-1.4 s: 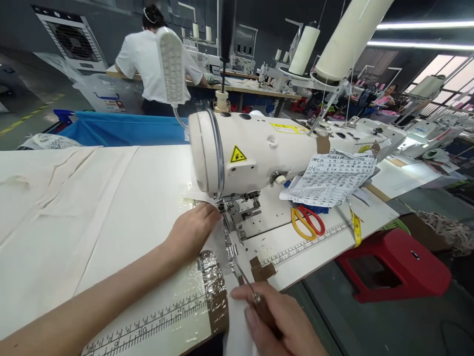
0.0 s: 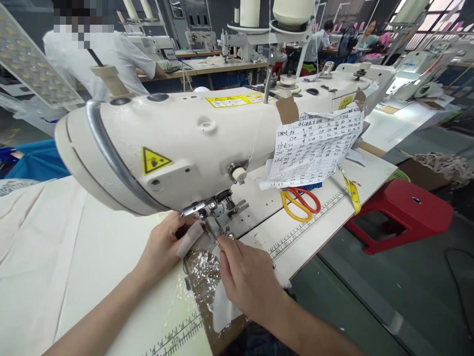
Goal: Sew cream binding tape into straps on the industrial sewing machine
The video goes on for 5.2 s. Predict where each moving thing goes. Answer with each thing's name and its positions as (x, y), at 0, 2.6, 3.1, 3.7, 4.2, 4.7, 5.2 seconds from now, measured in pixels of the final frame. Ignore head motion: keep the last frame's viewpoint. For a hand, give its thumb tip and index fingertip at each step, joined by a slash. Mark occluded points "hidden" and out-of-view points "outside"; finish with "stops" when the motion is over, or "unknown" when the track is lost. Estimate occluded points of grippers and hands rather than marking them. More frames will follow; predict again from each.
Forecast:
wooden-handled awl: (221, 245) (263, 300) (250, 290) (245, 265) (232, 256) (219, 270) (211, 298)
sheer white fabric piece: (216, 272) (235, 308) (226, 323) (223, 294) (215, 290) (204, 288) (202, 288)
left hand: (200, 224)/(197, 227) (191, 240)/(206, 225) (191, 241)/(209, 229) (193, 242)/(208, 232) (193, 244)/(207, 233) (195, 241)/(205, 226) (197, 224)/(200, 227)
right hand: (224, 254)/(216, 239) (248, 312)/(244, 313) (241, 308)/(236, 303) (238, 277)/(232, 274) (229, 266)/(221, 262) (218, 280)/(205, 275) (216, 307)/(200, 294)

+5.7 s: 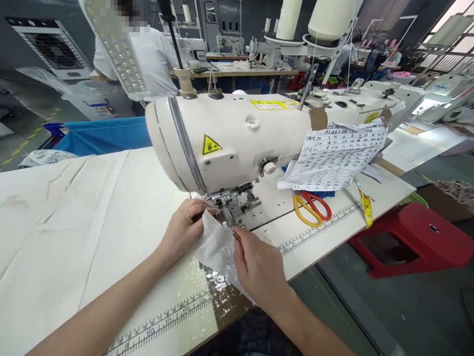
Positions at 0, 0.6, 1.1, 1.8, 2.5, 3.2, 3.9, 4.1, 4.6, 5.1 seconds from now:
wooden-handled awl: (236, 234) (234, 233) (233, 231) (233, 231) (232, 232) (253, 298) (252, 282) (251, 275) (245, 268) (238, 256)
sheer white fabric piece: (218, 249) (217, 249) (217, 249) (217, 248) (217, 247) (231, 283) (232, 283) (233, 280) (233, 270) (228, 254)
left hand: (214, 212)/(216, 214) (216, 213)/(215, 216) (217, 211)/(216, 215) (216, 212)/(216, 214) (213, 212)/(215, 215) (217, 229)/(224, 219) (217, 237)/(223, 216) (217, 235)/(222, 215) (222, 249)/(228, 224) (219, 243)/(225, 221)
right hand: (239, 240)/(232, 230) (238, 239)/(230, 228) (237, 240)/(230, 228) (236, 239)/(230, 226) (236, 239)/(231, 226) (265, 308)/(247, 296) (263, 292)/(246, 277) (263, 285)/(247, 274) (257, 280)/(242, 268) (249, 268)/(236, 257)

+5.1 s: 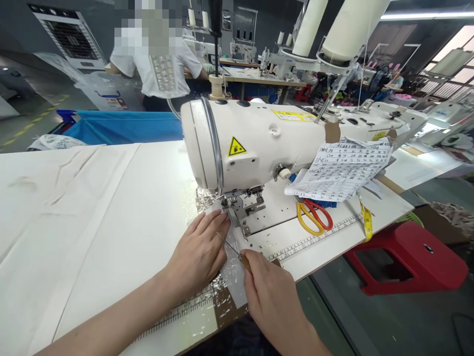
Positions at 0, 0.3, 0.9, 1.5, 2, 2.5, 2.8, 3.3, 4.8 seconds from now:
wooden-handled awl: (241, 257) (236, 247) (245, 261) (271, 256) (270, 257) (275, 260) (262, 257) hidden hidden
sheer white fabric piece: (232, 254) (227, 250) (225, 247) (213, 226) (212, 223) (208, 212) (205, 206) (203, 197) (196, 189)
left hand: (224, 242)/(231, 221) (221, 231)/(226, 214) (228, 243)/(232, 225) (227, 247)/(233, 227) (228, 249)/(234, 228) (228, 248)/(234, 225) (227, 241)/(231, 220) (222, 232)/(227, 217) (209, 235)/(213, 218)
right hand: (252, 269)/(239, 258) (246, 259)/(235, 250) (251, 270)/(239, 264) (267, 262)/(258, 258) (267, 262)/(258, 258) (268, 265)/(261, 252) (259, 266)/(251, 246) (229, 250)/(222, 241) (243, 332)/(248, 331)

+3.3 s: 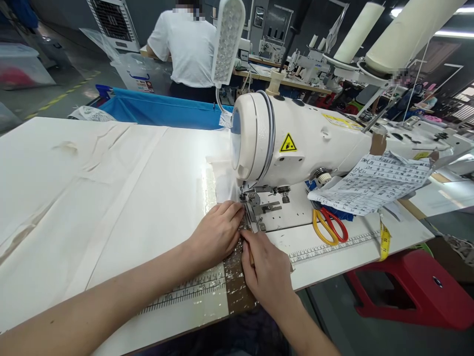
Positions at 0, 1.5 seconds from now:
sheer white fabric piece: (226, 188) (223, 178)
left hand: (240, 224)/(245, 211) (228, 225)/(232, 210)
right hand: (248, 243)/(240, 233) (241, 324)/(245, 324)

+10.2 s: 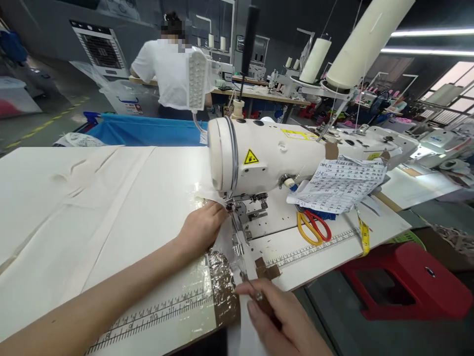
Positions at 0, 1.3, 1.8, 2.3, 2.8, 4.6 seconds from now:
wooden-handled awl: (258, 296) (242, 237) (240, 237) (240, 235) (239, 236) hidden
sheer white fabric piece: (238, 282) (231, 256) (229, 257) (229, 256) (228, 255) (240, 311)
left hand: (225, 214)/(225, 218) (228, 216)/(223, 218) (228, 216)/(222, 218) (231, 215)/(224, 218) (229, 215)/(224, 218) (213, 232)/(231, 221)
right hand: (247, 300)/(235, 292) (245, 244)/(238, 237) stops

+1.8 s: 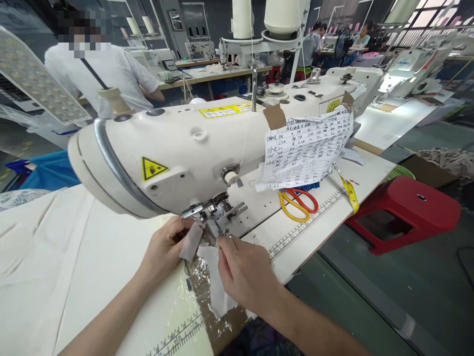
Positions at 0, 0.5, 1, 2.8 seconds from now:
sheer white fabric piece: (213, 272) (212, 271) (211, 271) (238, 325)
left hand: (199, 229)/(197, 231) (203, 226)/(199, 230) (200, 227)/(197, 232) (188, 251)/(208, 230)

